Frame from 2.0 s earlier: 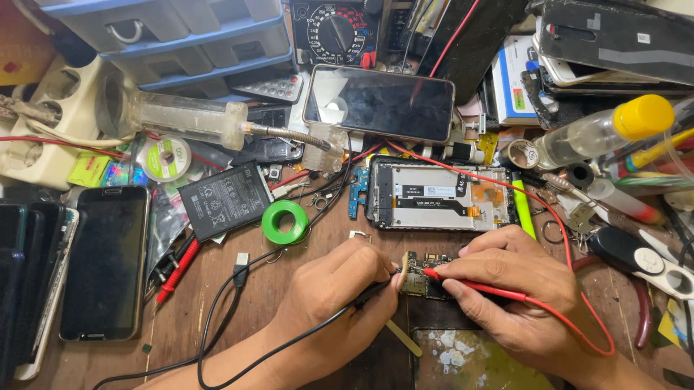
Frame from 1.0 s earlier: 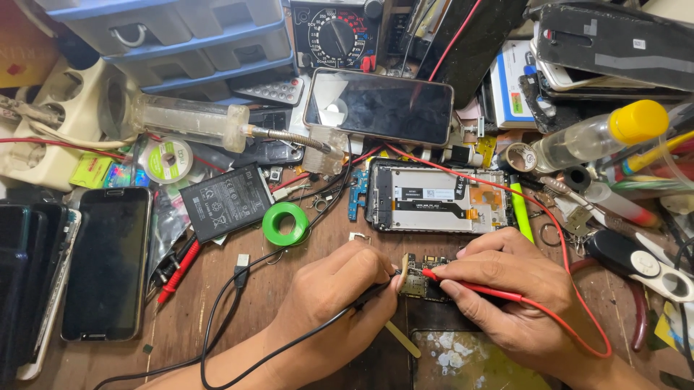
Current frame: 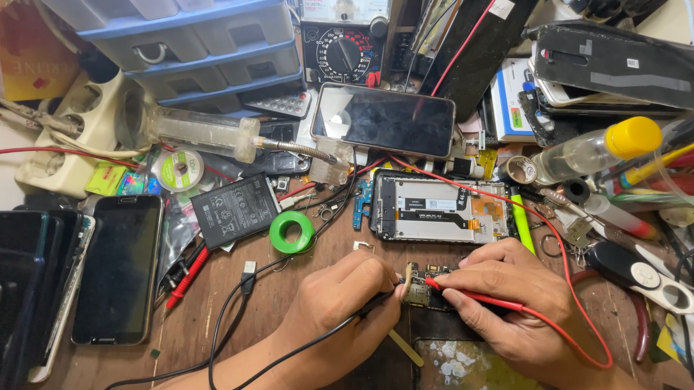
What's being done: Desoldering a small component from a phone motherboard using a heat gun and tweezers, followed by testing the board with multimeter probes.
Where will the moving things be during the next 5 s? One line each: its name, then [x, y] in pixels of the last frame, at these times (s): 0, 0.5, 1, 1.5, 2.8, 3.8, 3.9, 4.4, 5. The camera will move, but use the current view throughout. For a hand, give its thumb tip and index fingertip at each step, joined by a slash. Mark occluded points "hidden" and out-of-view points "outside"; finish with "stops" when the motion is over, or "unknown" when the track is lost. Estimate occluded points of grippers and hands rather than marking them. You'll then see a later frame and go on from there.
red multimeter probe: [474, 296] [474, 297] [475, 297] [474, 297] [474, 294] [482, 285] [474, 286] [505, 288] [479, 276]
black multimeter probe: [375, 300] [374, 301] [376, 301] [375, 300] [375, 300] [334, 270] [328, 265] [332, 269] [341, 284]
phone motherboard: [429, 287] [429, 287] [429, 287] [429, 287] [429, 287] [418, 283] stops
left hand: [401, 287]/[384, 294] [400, 286]/[385, 295] [401, 287]/[388, 296] [401, 287]/[386, 295] [400, 286]/[385, 297] [368, 255]/[351, 264] [362, 245]/[350, 259] [361, 259]/[351, 265] [373, 273]/[355, 278]
right hand: [450, 296]/[436, 280] [450, 296]/[435, 280] [451, 297]/[436, 281] [450, 296]/[436, 280] [452, 294]/[437, 281] [444, 305]/[446, 267] [439, 301]/[441, 268] [475, 287]/[459, 244] [447, 278]/[438, 267]

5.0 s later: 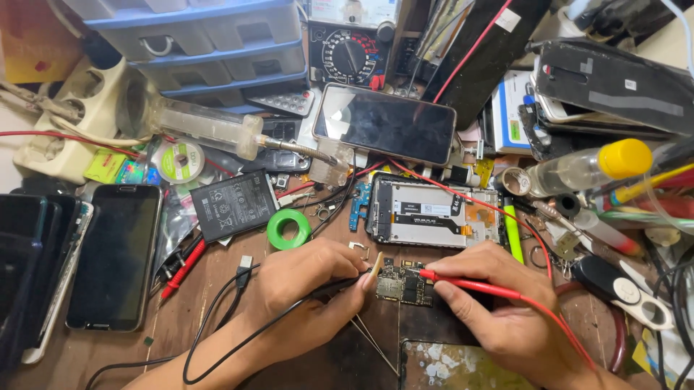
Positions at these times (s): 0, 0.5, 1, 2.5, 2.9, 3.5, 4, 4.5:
black multimeter probe: [336, 286] [337, 266] [348, 277] [349, 291] [353, 290] stops
left hand: [368, 277]/[351, 281] [361, 250]/[343, 261] [367, 272]/[347, 279] [373, 284]/[366, 284] [381, 284]/[371, 286] stops

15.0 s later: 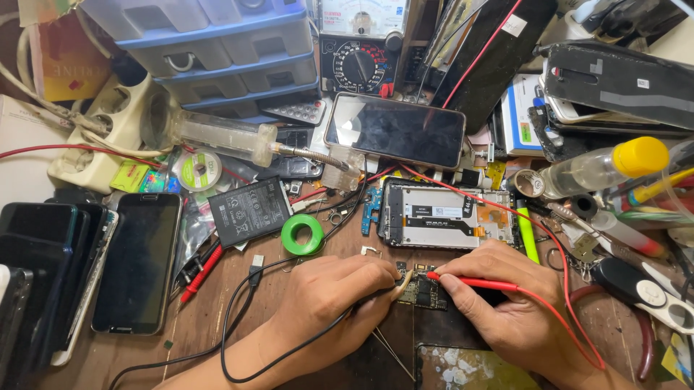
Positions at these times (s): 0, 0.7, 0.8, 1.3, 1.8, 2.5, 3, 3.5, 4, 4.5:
red multimeter probe: [473, 282] [477, 280] [477, 280] [476, 281] [473, 282] [473, 281] [474, 282] [472, 283] [474, 284] [502, 312]
black multimeter probe: [375, 295] [369, 297] [369, 297] [373, 302] [373, 301] [373, 302] [374, 302] [371, 299] [373, 299] [353, 296]
left hand: [396, 286]/[392, 287] [397, 286]/[391, 287] [397, 288]/[392, 288] [396, 290]/[388, 295] [395, 290]/[387, 295] [394, 288]/[391, 292] [398, 289]/[391, 292] [396, 288]/[390, 291] [398, 289]/[392, 290] [380, 290]/[372, 289]
right hand: [446, 277]/[438, 278] [449, 276]/[445, 279] [448, 275]/[444, 280] [448, 276]/[441, 280] [446, 279]/[440, 278] [446, 278]/[440, 277] [445, 277]/[440, 281] [445, 280]/[439, 279] [448, 279]/[442, 281] [473, 306]/[464, 301]

